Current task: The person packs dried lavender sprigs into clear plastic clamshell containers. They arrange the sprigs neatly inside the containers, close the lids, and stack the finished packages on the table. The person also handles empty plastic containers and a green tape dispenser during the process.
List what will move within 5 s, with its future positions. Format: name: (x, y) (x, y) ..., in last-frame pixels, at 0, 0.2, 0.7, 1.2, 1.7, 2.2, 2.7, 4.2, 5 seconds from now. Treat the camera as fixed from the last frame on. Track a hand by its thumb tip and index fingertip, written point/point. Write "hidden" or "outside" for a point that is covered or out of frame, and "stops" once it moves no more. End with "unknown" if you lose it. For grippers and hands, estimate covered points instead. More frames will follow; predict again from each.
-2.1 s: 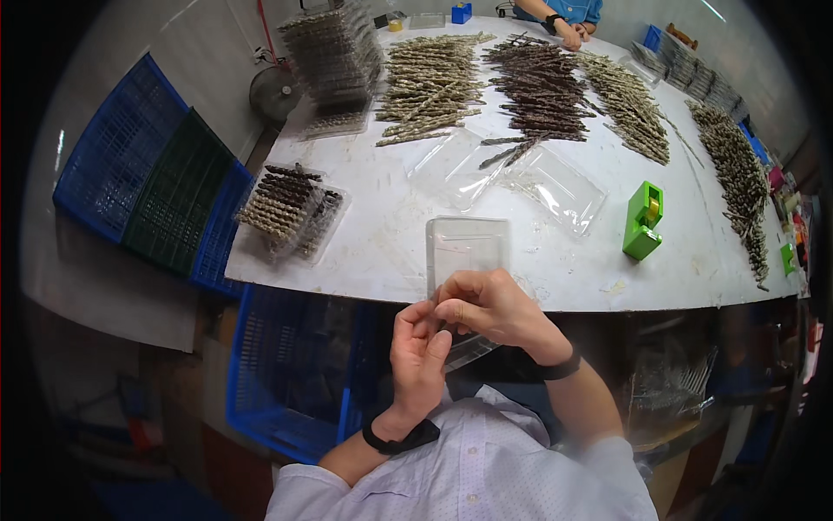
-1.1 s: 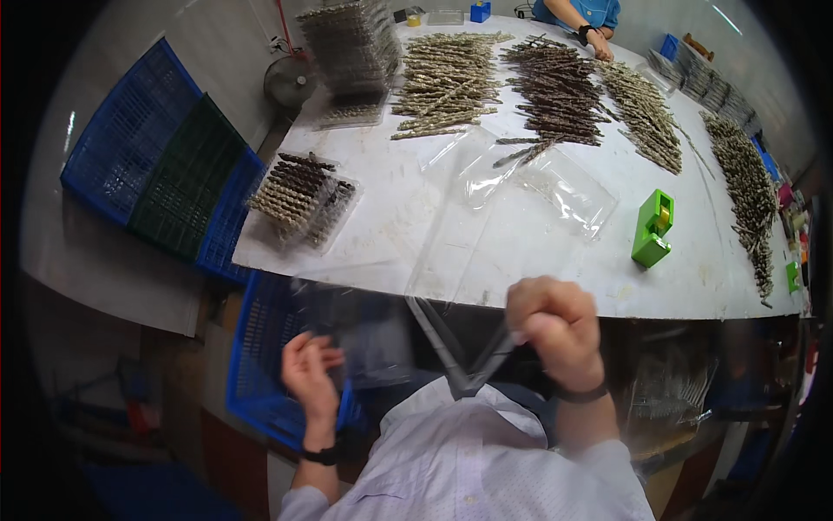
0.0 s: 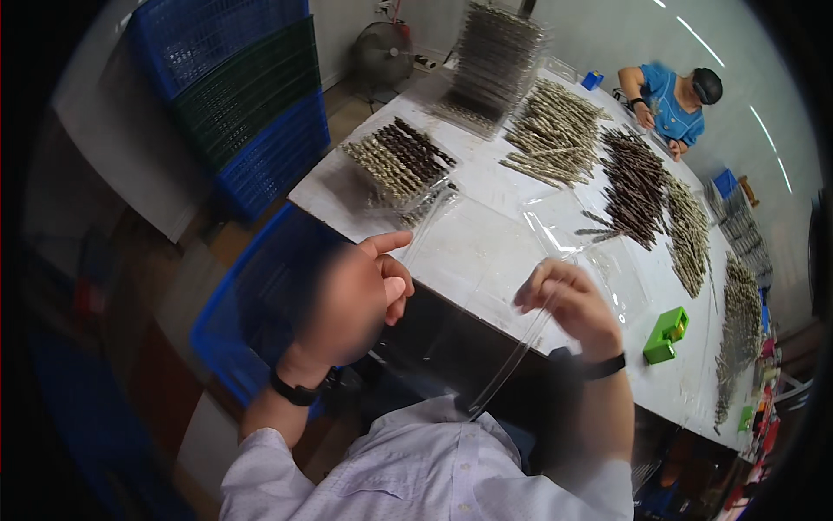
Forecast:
clear plastic lid: (471, 293) (432, 306) (397, 148) (401, 163) (405, 161) (401, 166) (463, 229) (584, 325) (593, 405)
clear tray filled with sprigs: (398, 159) (398, 159) (398, 159) (398, 159) (401, 162) (398, 165) (464, 226) (600, 329) (604, 407)
left hand: (403, 285)/(413, 242) (406, 307)/(439, 276) (327, 147)/(323, 129) (355, 145)/(347, 138) (356, 145)/(356, 151) (352, 142)/(353, 148) (437, 228)/(439, 212) (573, 315)/(576, 310) (597, 391)/(598, 387)
right hand: (553, 279)/(539, 286) (522, 286)/(506, 252) (477, 151)/(473, 150) (459, 158)/(459, 163) (459, 167)/(459, 181) (459, 167)/(457, 174) (533, 259)/(524, 254) (572, 395)/(566, 382) (675, 363)/(666, 369)

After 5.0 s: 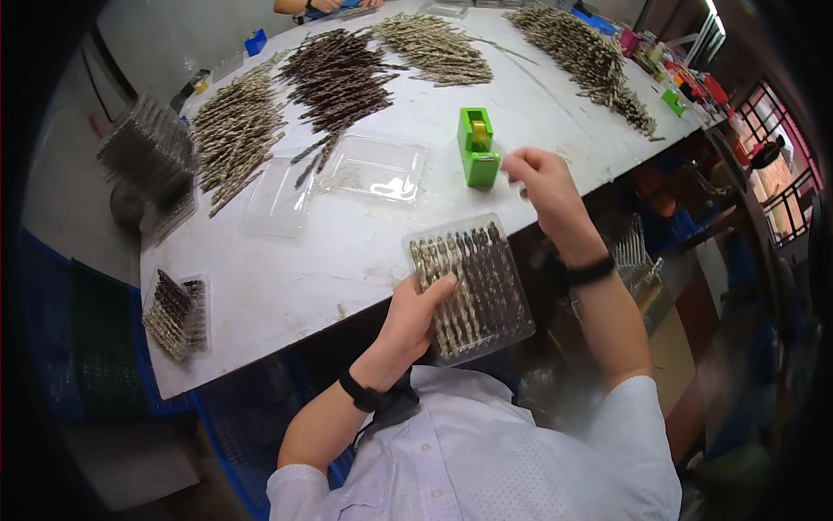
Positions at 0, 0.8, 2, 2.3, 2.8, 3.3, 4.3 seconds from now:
clear plastic lid: (469, 289) (528, 265) (522, 251) (512, 272) (503, 290) (524, 333) (214, 229)
clear tray filled with sprigs: (469, 290) (524, 267) (519, 254) (509, 274) (502, 292) (524, 336) (217, 231)
left hand: (453, 279)/(457, 268) (503, 246)/(514, 244) (505, 246)/(508, 232) (495, 270)/(499, 254) (492, 302)/(493, 288) (485, 353)/(492, 337) (196, 229)/(175, 217)
right hand: (507, 164)/(505, 178) (550, 354)/(547, 359) (535, 266)/(527, 239) (531, 209)/(519, 197) (484, 178)/(486, 186) (496, 299)/(498, 302) (479, 204)/(476, 195)

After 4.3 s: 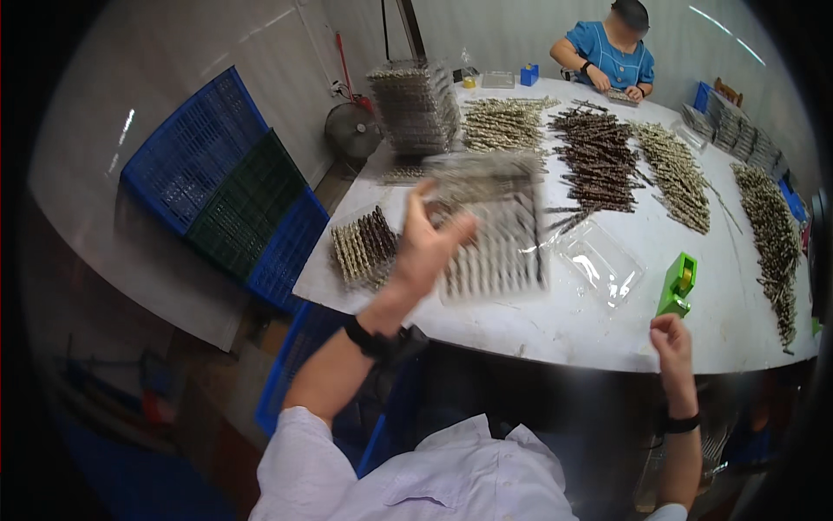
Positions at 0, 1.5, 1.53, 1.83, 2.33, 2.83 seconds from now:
clear plastic lid: (488, 228) (423, 95) (421, 94) (408, 87) (385, 76) (385, 76)
clear tray filled with sprigs: (488, 231) (422, 98) (421, 97) (408, 91) (386, 81) (386, 81)
clear plastic lid: (597, 262) (597, 262) (597, 262) (591, 273) (489, 222) (365, 242)
left hand: (465, 214)/(444, 189) (436, 78)/(424, 73) (472, 91)/(468, 80) (538, 406)/(576, 371) (417, 312)/(401, 269) (337, 250)/(330, 238)
right hand: (653, 334)/(655, 326) (618, 346)/(624, 346) (618, 345)/(623, 345) (606, 308)/(612, 298) (536, 274)/(536, 288) (399, 241)/(407, 237)

